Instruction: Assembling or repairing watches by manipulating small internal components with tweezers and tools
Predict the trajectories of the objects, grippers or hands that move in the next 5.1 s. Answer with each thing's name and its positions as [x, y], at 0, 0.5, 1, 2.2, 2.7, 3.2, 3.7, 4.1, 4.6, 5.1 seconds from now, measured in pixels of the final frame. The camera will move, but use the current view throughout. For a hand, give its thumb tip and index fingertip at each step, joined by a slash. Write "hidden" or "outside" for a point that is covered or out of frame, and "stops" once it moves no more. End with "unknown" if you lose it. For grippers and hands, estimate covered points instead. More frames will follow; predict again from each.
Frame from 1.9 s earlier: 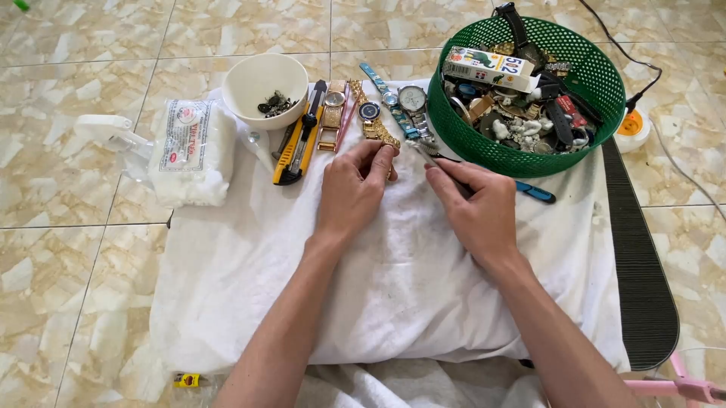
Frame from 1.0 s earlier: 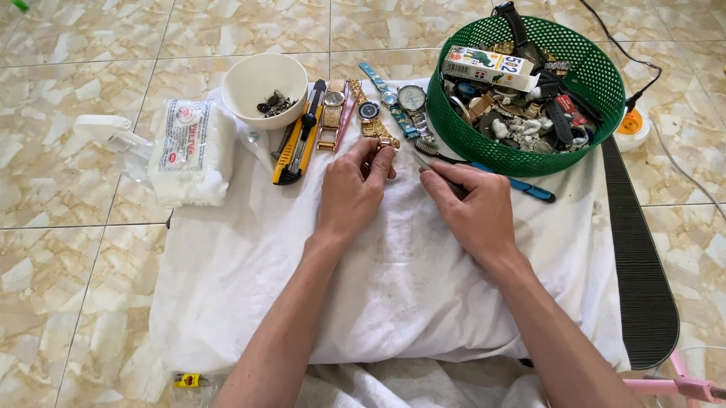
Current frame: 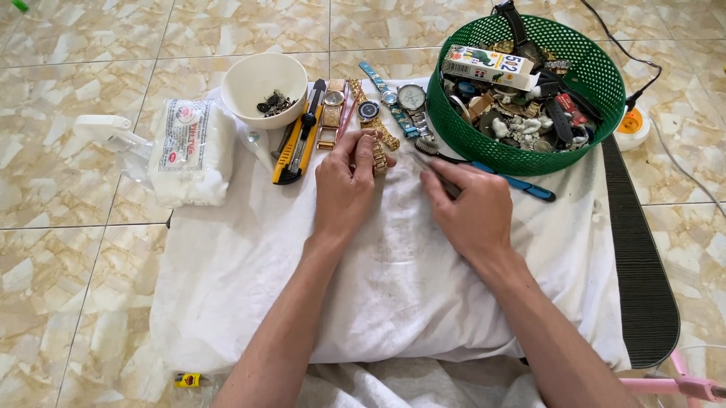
gold watch with dark oval face: [377, 153] [378, 141] [365, 163] [366, 139] [375, 144] [383, 159] [374, 141] stops
dark-handled metal tweezers: [433, 172] [437, 170] [430, 175] [431, 177] [429, 177] [434, 161] [425, 167] [412, 158] [415, 160] [431, 171]
left hand: [367, 135]/[385, 137] [386, 146]/[381, 137] [337, 114]/[345, 115] [379, 151]/[348, 86] [379, 152]/[368, 97] [376, 142]/[383, 130] [395, 125]/[399, 111] [486, 132]/[485, 104] [488, 131]/[483, 132] [490, 138]/[487, 136]
right hand: [426, 171]/[428, 156] [428, 169]/[428, 155] [424, 177]/[424, 163] [427, 180]/[425, 165] [426, 179]/[426, 163] [436, 172]/[435, 152] [430, 179]/[425, 164] [437, 184]/[436, 167] [433, 185]/[437, 172] [440, 178]/[443, 183]

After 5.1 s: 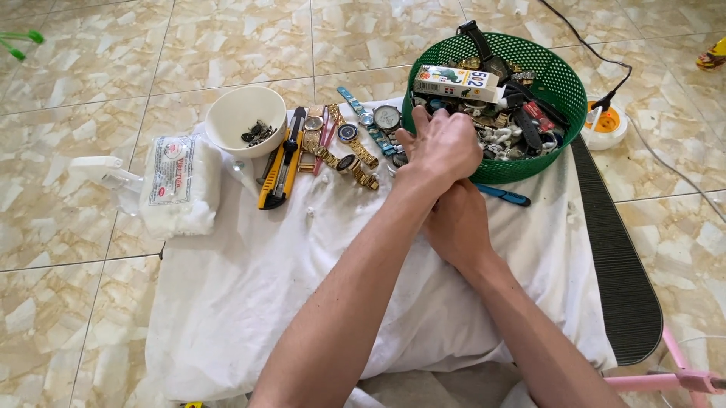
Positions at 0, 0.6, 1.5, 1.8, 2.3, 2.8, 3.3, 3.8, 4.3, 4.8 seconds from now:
gold watch with dark oval face: [346, 162] [346, 162] [346, 162] [346, 162] [325, 156] [323, 129] [323, 135] stops
dark-handled metal tweezers: [410, 184] [430, 197] [410, 168] [409, 160] [408, 169] [407, 171] [406, 172] [402, 174] [404, 172] [409, 168]
round strapless watch case: hidden hidden [366, 172] [365, 187] [350, 195] [355, 171] [351, 180] [355, 180] [360, 180] [367, 167]
left hand: [467, 146]/[465, 145] [469, 131]/[473, 124] [352, 164]/[353, 141] [354, 180]/[358, 157] [354, 174]/[348, 162] [368, 177]/[338, 137] [349, 187]/[371, 168] [335, 185]/[352, 181] [367, 169]/[366, 154] [354, 152]/[368, 130]
right hand: [418, 190]/[423, 194] [426, 195]/[424, 196] [412, 178]/[407, 173] [416, 172]/[409, 175] [414, 174]/[407, 178] [411, 177]/[408, 181] [410, 177]/[405, 181] [409, 180]/[404, 180] [410, 176]/[405, 179] [412, 173]/[405, 175]

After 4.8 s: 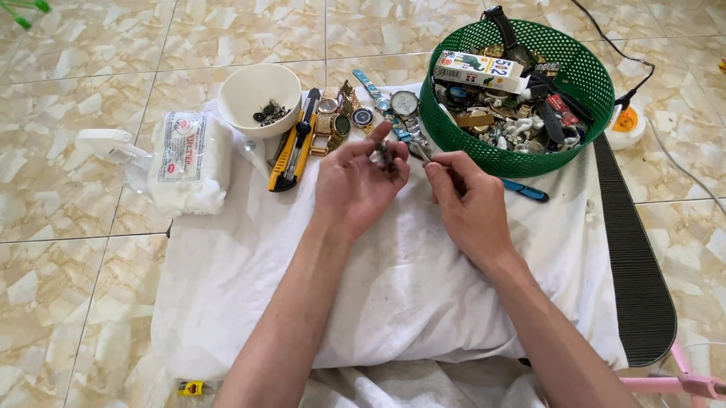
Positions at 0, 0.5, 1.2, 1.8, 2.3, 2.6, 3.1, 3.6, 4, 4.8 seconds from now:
dark-handled metal tweezers: [429, 160] [423, 179] [422, 176] [421, 175] [420, 175] [423, 175] [405, 163] hidden hidden hidden
yellow utility knife: [294, 143] [294, 143] [294, 143] [294, 143] [296, 146] [322, 139] [442, 149] [412, 166] [385, 168] [379, 177]
left hand: [371, 141]/[387, 119] [362, 124]/[400, 116] [352, 139]/[366, 140] [301, 171]/[278, 148] [316, 175]/[295, 182] [319, 160]/[321, 169] [424, 168]/[431, 192] [352, 132]/[377, 137] [339, 128]/[382, 142] [334, 127]/[384, 136]
right hand: [432, 166]/[424, 167] [412, 180]/[411, 175] [419, 182]/[421, 166] [415, 181]/[418, 172] [410, 176]/[414, 171] [419, 172]/[420, 165] [431, 123]/[426, 114] [401, 175]/[393, 162] [396, 171]/[379, 150] [390, 183]/[372, 154]

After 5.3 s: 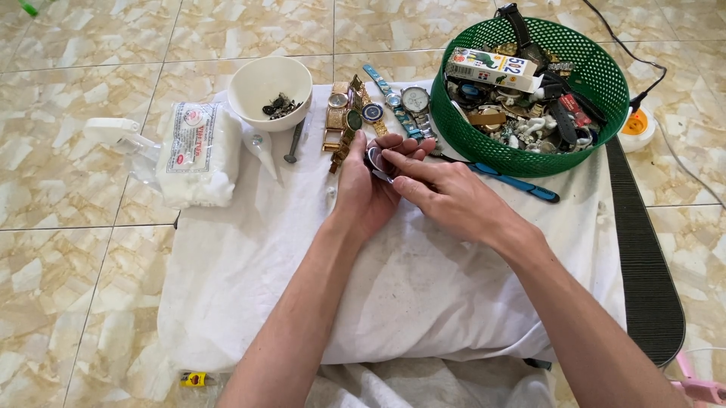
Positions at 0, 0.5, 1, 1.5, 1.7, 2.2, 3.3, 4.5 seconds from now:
yellow utility knife: [392, 178] [393, 180] [416, 192] [415, 189] [417, 190] [429, 190] [448, 167] [450, 174]
left hand: [352, 126]/[396, 134] [364, 128]/[396, 133] [364, 134]/[386, 134] [360, 140]/[379, 134] [361, 139]/[380, 132] [361, 130]/[379, 131] [360, 137]/[378, 128] [330, 119]/[376, 139]
right hand: [398, 185]/[380, 154] [396, 184]/[381, 152] [394, 192]/[379, 156] [394, 192]/[382, 148] [393, 190]/[381, 144] [397, 179]/[382, 148] [429, 184]/[429, 185] [427, 181]/[447, 159]

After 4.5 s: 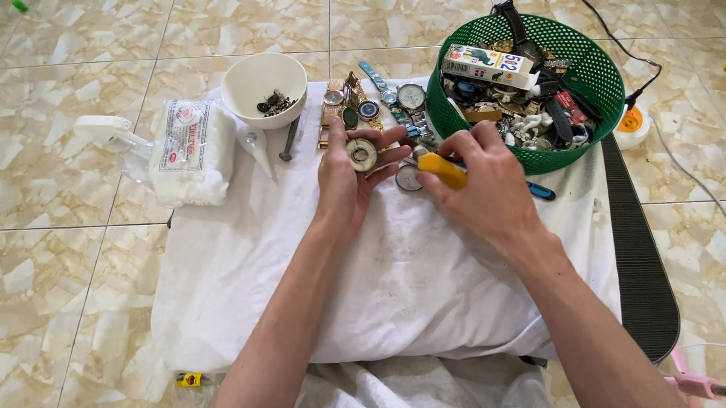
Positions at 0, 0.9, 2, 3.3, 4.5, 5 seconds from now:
gold watch with dark oval face: [349, 117] [349, 117] [349, 117] [349, 117] [346, 107] [351, 98]
dark-handled metal tweezers: hidden [425, 166] [435, 177] [430, 165] [421, 172] [422, 172]
round strapless watch case: [361, 154] [385, 172] [385, 176] stops
yellow utility knife: [446, 171] [499, 187] [493, 184] stops
left hand: [325, 116]/[371, 135] [413, 166]/[403, 157] [405, 183]/[393, 152] [402, 180]/[401, 158] [345, 132]/[339, 133] [350, 101]/[352, 99]
right hand: [423, 178]/[443, 155] [431, 175]/[433, 166] [427, 182]/[428, 173] [425, 169]/[421, 165] [413, 176]/[415, 173] [414, 178]/[416, 173]

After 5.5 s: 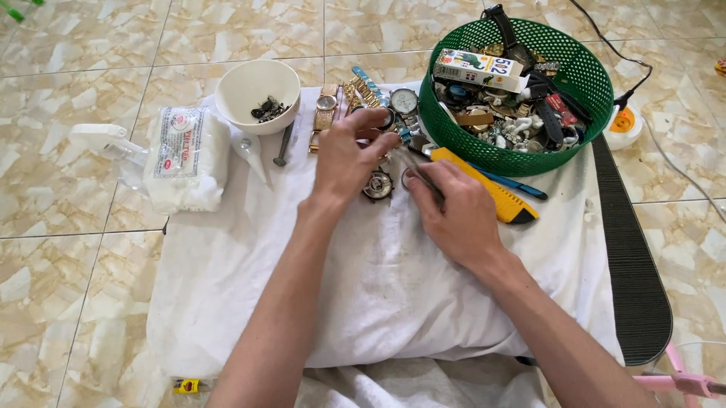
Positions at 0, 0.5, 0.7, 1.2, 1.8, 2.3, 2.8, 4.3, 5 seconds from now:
pink curved tweezers: [339, 105] [343, 115] [341, 114] [342, 121] [360, 138] [357, 149] [363, 144] [372, 131] [370, 121]
left hand: [399, 137]/[389, 115] [347, 133]/[341, 118] [339, 131]/[335, 115] [333, 141]/[339, 130] [376, 149]/[364, 137] [387, 147]/[375, 148] [388, 149]/[381, 143] [386, 137]/[384, 141] [378, 126]/[381, 129]
right hand: [412, 180]/[409, 178] [412, 177]/[412, 172] [419, 176]/[419, 161] [415, 176]/[417, 166] [410, 178]/[409, 171] [408, 185]/[410, 179] [415, 178]/[413, 176] [414, 176]/[411, 172] [419, 172]/[421, 163]

